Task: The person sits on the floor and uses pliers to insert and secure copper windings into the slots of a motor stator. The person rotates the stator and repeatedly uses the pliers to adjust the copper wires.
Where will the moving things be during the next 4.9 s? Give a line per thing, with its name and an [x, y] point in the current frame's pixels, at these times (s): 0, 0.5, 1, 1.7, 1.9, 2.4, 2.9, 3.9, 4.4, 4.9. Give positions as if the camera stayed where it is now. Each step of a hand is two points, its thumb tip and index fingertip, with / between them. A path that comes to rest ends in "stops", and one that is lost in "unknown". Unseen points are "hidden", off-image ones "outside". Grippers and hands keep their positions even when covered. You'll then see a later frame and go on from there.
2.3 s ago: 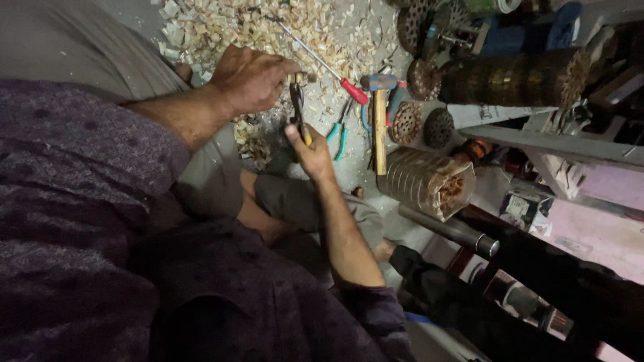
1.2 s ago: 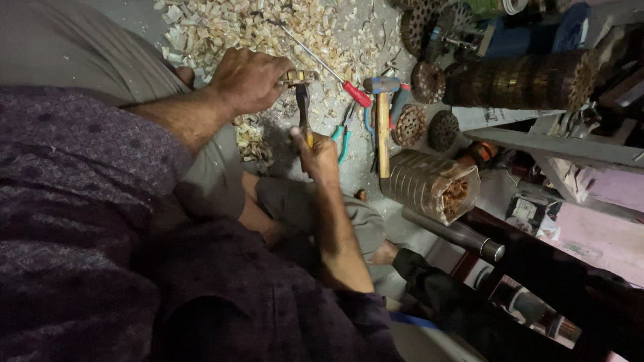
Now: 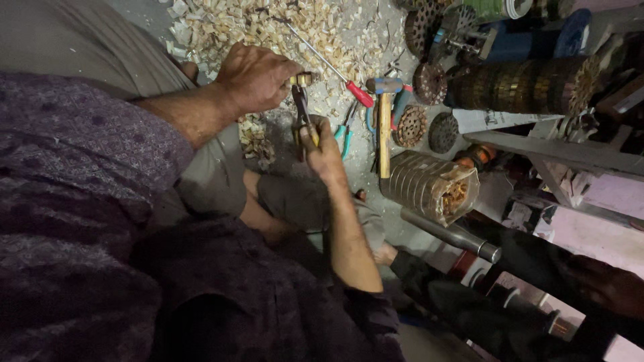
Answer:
left hand: [283, 90]/[295, 70] [277, 90]/[296, 72] [284, 80]/[301, 54] [280, 85]/[291, 55] [281, 86]/[295, 57] [282, 86]/[296, 64] [280, 86]/[293, 65] [280, 87]/[285, 62] [281, 93]/[291, 69] [275, 88]/[289, 72]
right hand: [301, 129]/[305, 120] [279, 128]/[292, 135] [292, 125]/[312, 125] [300, 133]/[295, 136] [301, 138]/[298, 124] [302, 127]/[309, 120] [284, 123]/[296, 129] [296, 139]/[294, 127] [299, 128]/[307, 123] [282, 126]/[295, 133]

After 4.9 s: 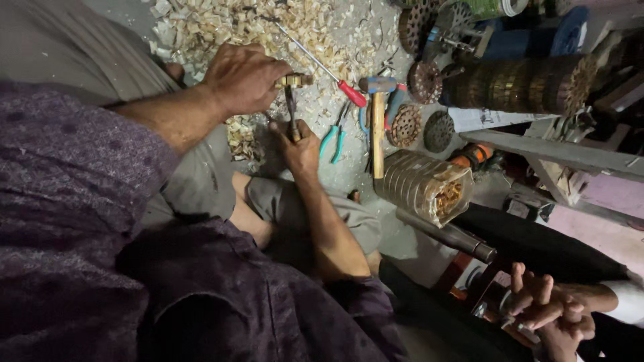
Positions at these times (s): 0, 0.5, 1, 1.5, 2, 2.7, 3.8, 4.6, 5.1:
left hand: [267, 89]/[281, 72] [273, 85]/[282, 58] [272, 90]/[275, 63] [272, 89]/[278, 65] [268, 93]/[277, 73] [263, 89]/[274, 78] [273, 89]/[275, 63] [268, 95]/[278, 76] [265, 96]/[277, 78]
right hand: [274, 126]/[287, 134] [290, 127]/[306, 127] [295, 134]/[303, 132] [290, 142]/[285, 126] [293, 138]/[294, 129] [271, 131]/[283, 134] [289, 140]/[286, 125] [290, 133]/[298, 118] [270, 131]/[283, 136]

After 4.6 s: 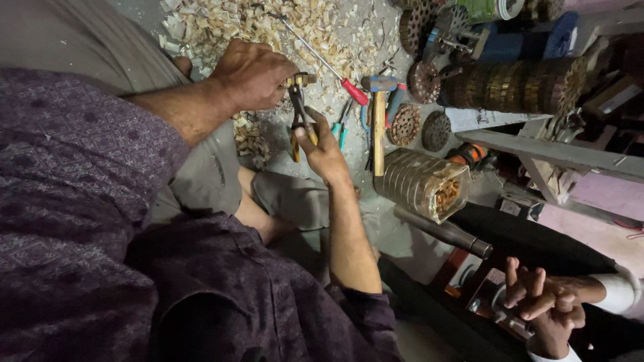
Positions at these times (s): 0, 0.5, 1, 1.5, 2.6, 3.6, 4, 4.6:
round motor stator with copper windings: [299, 79] [299, 80] [299, 68] [294, 74] [287, 33] [304, 49] [310, 49] [322, 62]
yellow-handled pliers: [301, 120] [298, 117] [304, 111] [298, 122] [295, 129] [293, 139] stops
teal-handled needle-nose pliers: [340, 126] [340, 126] [340, 126] [340, 126] [340, 126] [324, 140] [318, 135] [319, 135]
left hand: [276, 92]/[286, 73] [274, 92]/[286, 75] [285, 85]/[291, 57] [282, 91]/[288, 59] [292, 33]/[284, 17] [308, 61]/[296, 42] [314, 65]/[301, 44] [324, 76]/[285, 42]
right hand: [297, 130]/[305, 115] [277, 128]/[289, 133] [288, 123]/[306, 130] [288, 132]/[292, 149] [297, 138]/[299, 142] [327, 145]/[309, 147] [327, 136]/[308, 149] [326, 132]/[308, 155]

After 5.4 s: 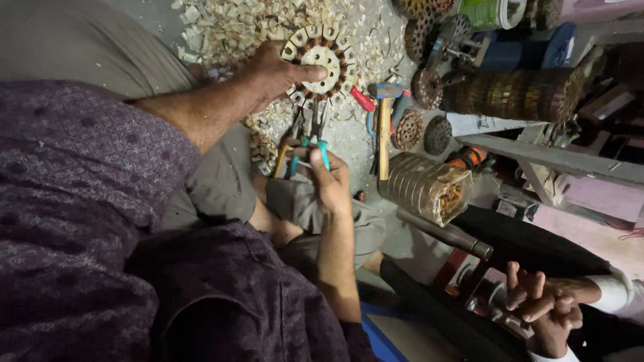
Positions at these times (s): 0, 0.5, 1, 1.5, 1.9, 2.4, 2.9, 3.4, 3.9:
round motor stator with copper windings: [318, 66] [322, 73] [327, 86] [321, 71] [323, 79] [326, 89] [335, 85] [324, 82] [327, 91]
teal-handled needle-nose pliers: [313, 143] [334, 149] [317, 154] [325, 158] [340, 156] [327, 156] [319, 154] [339, 160] [327, 157]
left hand: [324, 77]/[313, 54] [324, 85]/[306, 69] [330, 96]/[316, 83] [326, 78]/[294, 45] [325, 90]/[321, 71] [328, 104]/[323, 74] [337, 92]/[334, 71] [327, 91]/[298, 53] [330, 103]/[325, 79]
right hand: [316, 153]/[298, 152] [338, 149]/[320, 160] [339, 152]/[322, 181] [324, 163]/[311, 164] [338, 159]/[327, 168] [331, 156]/[319, 176] [330, 155]/[308, 176] [337, 163]/[327, 169] [339, 157]/[327, 183]

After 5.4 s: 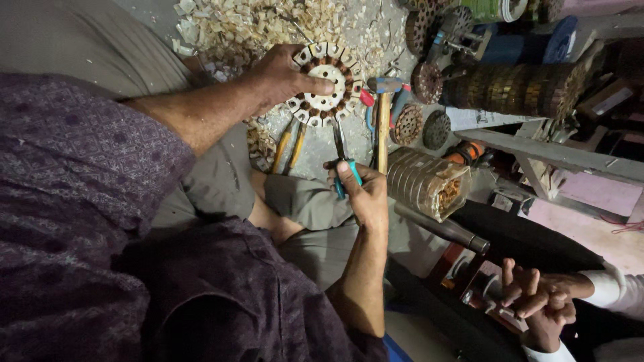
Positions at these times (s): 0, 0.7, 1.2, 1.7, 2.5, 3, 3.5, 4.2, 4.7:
round motor stator with copper windings: [324, 84] [322, 95] [321, 79] [321, 85] [333, 88] [323, 81] [327, 86] [331, 96] [324, 83]
teal-handled needle-nose pliers: [343, 162] [314, 165] [309, 158] [331, 159] [313, 156] [336, 162] [338, 161] [322, 164] [338, 166]
left hand: [328, 89]/[331, 69] [324, 105]/[324, 83] [330, 86]/[316, 61] [329, 93]/[325, 72] [337, 94]/[332, 74] [329, 88]/[327, 64] [330, 94]/[332, 72] [340, 95]/[339, 85] [328, 88]/[328, 60]
right hand: [340, 163]/[330, 167] [336, 163]/[317, 193] [311, 168]/[296, 171] [329, 161]/[318, 167] [321, 164]/[301, 169] [335, 167]/[322, 168] [335, 163]/[324, 166] [341, 160]/[323, 189] [336, 175]/[325, 170]

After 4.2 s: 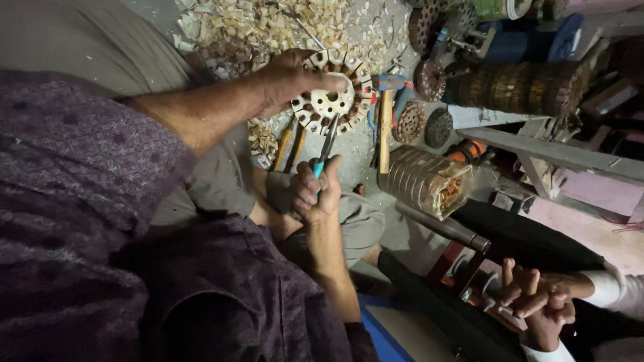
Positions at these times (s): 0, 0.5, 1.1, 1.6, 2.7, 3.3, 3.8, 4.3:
round motor stator with copper windings: [331, 93] [324, 80] [324, 97] [337, 85] [323, 82] [327, 92] [315, 73] [303, 63]
teal-handled needle-nose pliers: [322, 162] [339, 164] [336, 162] [318, 151] [334, 164] [320, 158] [316, 162] [301, 138]
left hand: [340, 91]/[339, 81] [328, 84]/[328, 56] [331, 108]/[332, 77] [339, 89]/[331, 68] [332, 87]/[329, 66] [336, 102]/[335, 76] [325, 75]/[314, 54] [320, 51]/[302, 38]
right hand: [341, 158]/[323, 186] [336, 172]/[326, 168] [330, 162]/[324, 173] [333, 154]/[306, 174] [332, 166]/[321, 170] [336, 158]/[321, 185] [310, 169]/[309, 179] [456, 250]/[431, 238]

